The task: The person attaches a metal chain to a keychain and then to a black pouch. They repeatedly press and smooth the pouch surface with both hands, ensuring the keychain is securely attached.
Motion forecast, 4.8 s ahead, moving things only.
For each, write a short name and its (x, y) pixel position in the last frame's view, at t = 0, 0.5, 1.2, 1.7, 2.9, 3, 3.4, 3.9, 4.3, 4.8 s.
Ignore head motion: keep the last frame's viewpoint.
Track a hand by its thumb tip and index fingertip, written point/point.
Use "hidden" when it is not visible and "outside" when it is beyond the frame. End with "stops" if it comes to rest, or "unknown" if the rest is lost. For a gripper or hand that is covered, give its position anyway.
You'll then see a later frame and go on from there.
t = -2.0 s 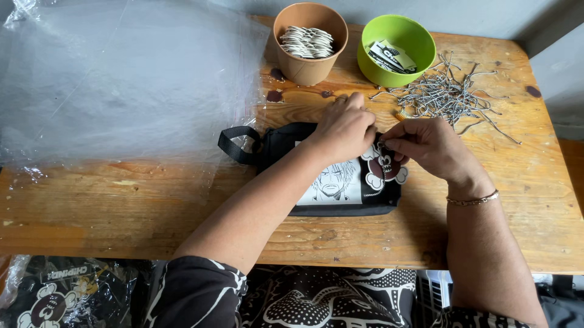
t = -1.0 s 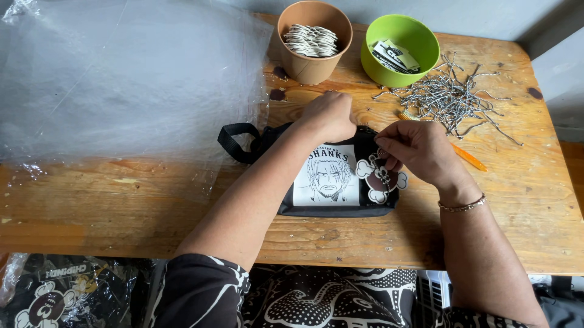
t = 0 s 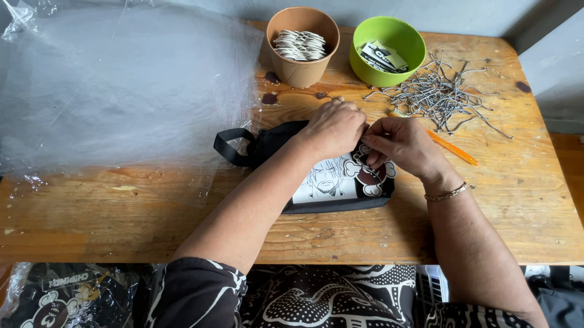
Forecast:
left hand: (362, 123)/(360, 130) (359, 126)/(358, 125) (351, 126)/(349, 136) (345, 127)/(345, 131) (355, 125)/(351, 130) (354, 125)/(352, 130) (357, 124)/(355, 121) (346, 118)/(349, 104) (353, 117)/(357, 110) (350, 117)/(354, 109)
right hand: (365, 142)/(363, 143) (360, 139)/(358, 140) (362, 140)/(359, 142) (362, 141)/(360, 141) (362, 135)/(360, 138) (366, 130)/(365, 132) (368, 130)/(367, 128) (364, 133)/(364, 131) (369, 125)/(365, 124) (367, 122)/(361, 117)

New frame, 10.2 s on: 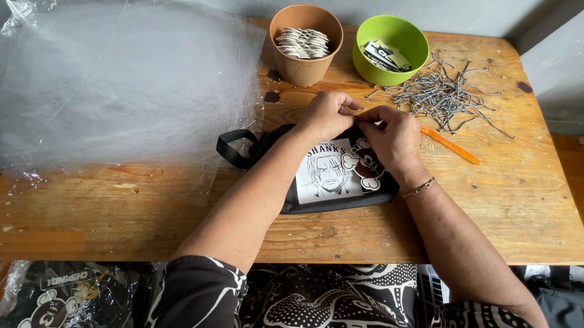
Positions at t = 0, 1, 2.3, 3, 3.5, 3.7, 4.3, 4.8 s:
left hand: (350, 121)/(358, 109) (352, 120)/(358, 108) (359, 121)/(366, 115) (357, 119)/(368, 113) (355, 117)/(359, 117) (356, 118)/(353, 123) (352, 120)/(352, 122) (351, 112)/(347, 120)

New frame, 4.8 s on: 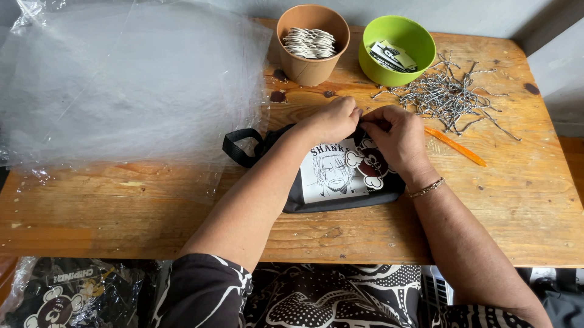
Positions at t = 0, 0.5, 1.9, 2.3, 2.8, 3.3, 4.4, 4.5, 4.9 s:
skull-and-crossbones keychain with metal chain: (372, 163) (369, 160) (360, 158) (363, 155) (367, 158) stops
left hand: (356, 112)/(352, 120) (363, 127)/(367, 114) (363, 113)/(364, 111) (368, 114)/(367, 110) (372, 113)/(374, 111) (372, 114)/(374, 111) (376, 107)/(375, 98) (377, 105)/(374, 104) (383, 116)/(379, 115)
right hand: (363, 125)/(363, 117) (367, 121)/(367, 117) (363, 174)/(365, 168) (375, 146)/(376, 142) (387, 116)/(386, 114) (391, 108)/(388, 107) (371, 116)/(370, 120) (372, 115)/(371, 120) (378, 113)/(379, 119)

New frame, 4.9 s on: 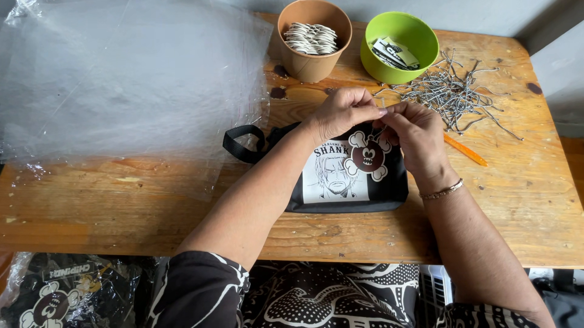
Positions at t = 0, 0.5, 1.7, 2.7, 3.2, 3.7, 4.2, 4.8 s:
left hand: (384, 114)/(379, 113) (374, 116)/(382, 111) (372, 107)/(374, 101) (387, 111)/(384, 106) (386, 113)/(387, 111) (384, 114)/(387, 118) (371, 106)/(374, 111) (374, 110)/(379, 113)
right hand: (379, 111)/(380, 117) (385, 118)/(384, 116) (369, 121)/(369, 121) (376, 112)/(374, 121) (382, 119)/(386, 118) (383, 115)/(380, 115) (378, 141)/(377, 135) (374, 151)/(387, 132)

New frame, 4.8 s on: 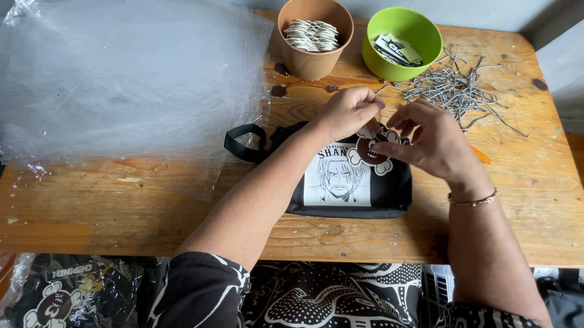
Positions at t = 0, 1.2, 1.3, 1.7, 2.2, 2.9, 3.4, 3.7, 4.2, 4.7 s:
skull-and-crossbones keychain with metal chain: (373, 149) (380, 164) (379, 165) (381, 165) (374, 167) (369, 163) stops
left hand: (376, 108)/(382, 111) (381, 122)/(378, 125) (380, 122)/(379, 122) (376, 139)/(378, 128) (376, 139)/(365, 129) (374, 133)/(378, 127) (379, 130)/(378, 123) (382, 132)/(380, 124) (376, 131)/(381, 123) (375, 131)/(381, 122)
right hand: (377, 149)/(390, 130) (375, 161)/(379, 146) (378, 158)/(379, 147) (394, 150)/(398, 143) (380, 163)/(400, 149) (382, 166)/(394, 146) (373, 147)/(389, 135) (375, 143)/(382, 138) stops

